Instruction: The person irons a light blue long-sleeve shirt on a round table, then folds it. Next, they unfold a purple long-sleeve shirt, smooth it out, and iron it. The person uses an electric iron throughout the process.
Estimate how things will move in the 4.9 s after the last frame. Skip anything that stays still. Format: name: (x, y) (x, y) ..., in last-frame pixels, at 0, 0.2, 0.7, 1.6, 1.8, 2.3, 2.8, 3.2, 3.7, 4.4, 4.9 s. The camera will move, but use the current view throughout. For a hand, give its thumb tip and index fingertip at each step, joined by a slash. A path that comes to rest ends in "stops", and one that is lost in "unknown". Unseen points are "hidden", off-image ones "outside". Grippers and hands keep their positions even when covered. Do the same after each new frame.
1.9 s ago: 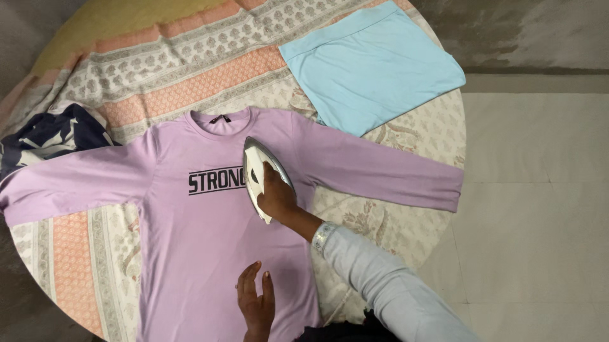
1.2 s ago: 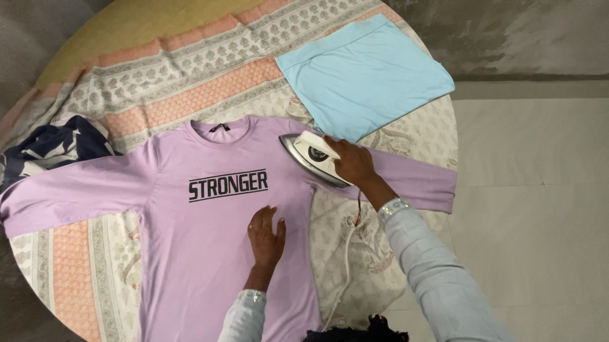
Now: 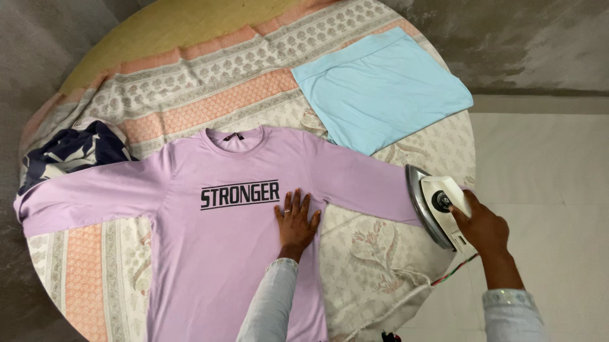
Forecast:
white electric iron: (440, 207) (439, 208) (451, 214) (430, 210) (403, 199) (327, 160) (325, 160) (331, 165) (330, 170) (333, 184) (334, 180)
left hand: (318, 213)/(307, 194) (318, 211)/(307, 193) (317, 210)/(307, 192) (317, 211)/(306, 193) (318, 211)/(307, 192) (318, 211)/(307, 192) (318, 210)/(307, 192) (317, 210)/(307, 192) (317, 210)/(307, 192) (318, 210)/(307, 192) (305, 227)/(294, 209)
right hand: (450, 207)/(465, 189) (450, 210)/(468, 195) (458, 206)/(478, 194) (443, 210)/(452, 192) (415, 198)/(423, 177) (328, 152)/(334, 132) (328, 156)/(334, 137) (335, 162)/(343, 143) (333, 166)/(341, 147) (338, 179)/(345, 158) (339, 174)/(347, 154)

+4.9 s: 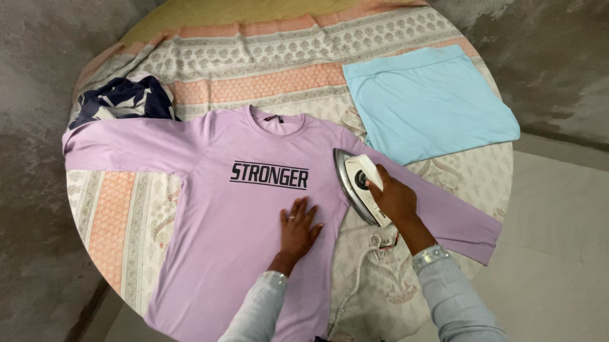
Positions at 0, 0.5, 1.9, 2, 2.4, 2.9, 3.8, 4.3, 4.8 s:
white electric iron: (362, 186) (330, 156) (259, 224) (262, 242) (372, 281) (388, 281) (386, 270) stops
purple long-sleeve shirt with STRONGER print: (264, 203) (264, 203) (264, 203) (264, 203) (264, 203) (264, 203) (259, 202) (250, 207) (251, 204)
left hand: (321, 225)/(314, 206) (265, 243)/(251, 226) (222, 242)/(215, 220) (223, 242)/(215, 220) (223, 239)/(216, 217) (222, 235)/(213, 217) (231, 243)/(214, 229) (190, 255)/(178, 238) (177, 255)/(177, 248)
right hand: (367, 182)/(379, 163) (334, 155)/(347, 139) (279, 223)/(299, 208) (285, 243)/(303, 230) (403, 286)/(401, 281) (418, 289)/(422, 295) (528, 195)/(526, 196) (304, 177)/(319, 162) (211, 301)/(207, 291)

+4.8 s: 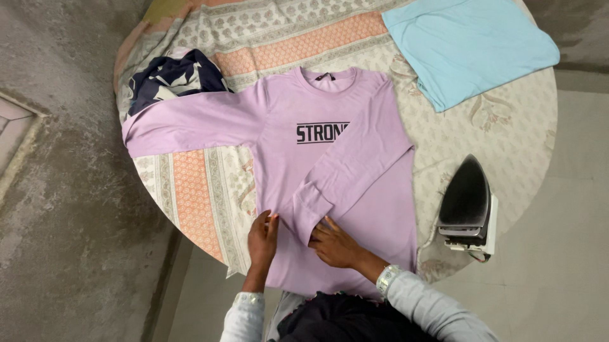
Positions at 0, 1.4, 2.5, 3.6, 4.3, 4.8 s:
left hand: (276, 218)/(269, 213) (246, 263)/(246, 259) (280, 241)/(263, 230) (315, 224)/(296, 205) (285, 263)/(267, 248) (320, 217)/(312, 199)
right hand: (318, 252)/(311, 245) (404, 136)/(400, 137) (365, 100)/(378, 81) (365, 147)/(376, 124) (406, 153)/(420, 139) (488, 205)/(487, 206)

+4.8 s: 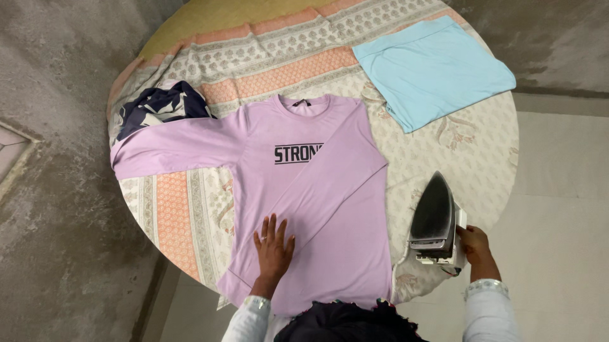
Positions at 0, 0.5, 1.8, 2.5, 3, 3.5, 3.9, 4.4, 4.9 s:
white electric iron: (438, 223) (406, 207) (363, 149) (368, 138) (370, 138) (364, 154) (359, 166) (356, 170) (355, 178)
left hand: (292, 238)/(284, 221) (307, 225)/(298, 207) (310, 227)/(300, 209) (310, 227)/(300, 210) (309, 226)/(299, 209) (308, 226)/(299, 209) (309, 226)/(300, 208) (311, 225)/(300, 207) (309, 243)/(284, 223)
right hand: (452, 219)/(453, 220) (413, 197)/(419, 189) (369, 157)/(372, 132) (373, 146)/(376, 121) (375, 147)/(380, 121) (370, 164)/(373, 138) (367, 176)/(368, 150) (366, 183)/(364, 155) (371, 189)/(363, 164)

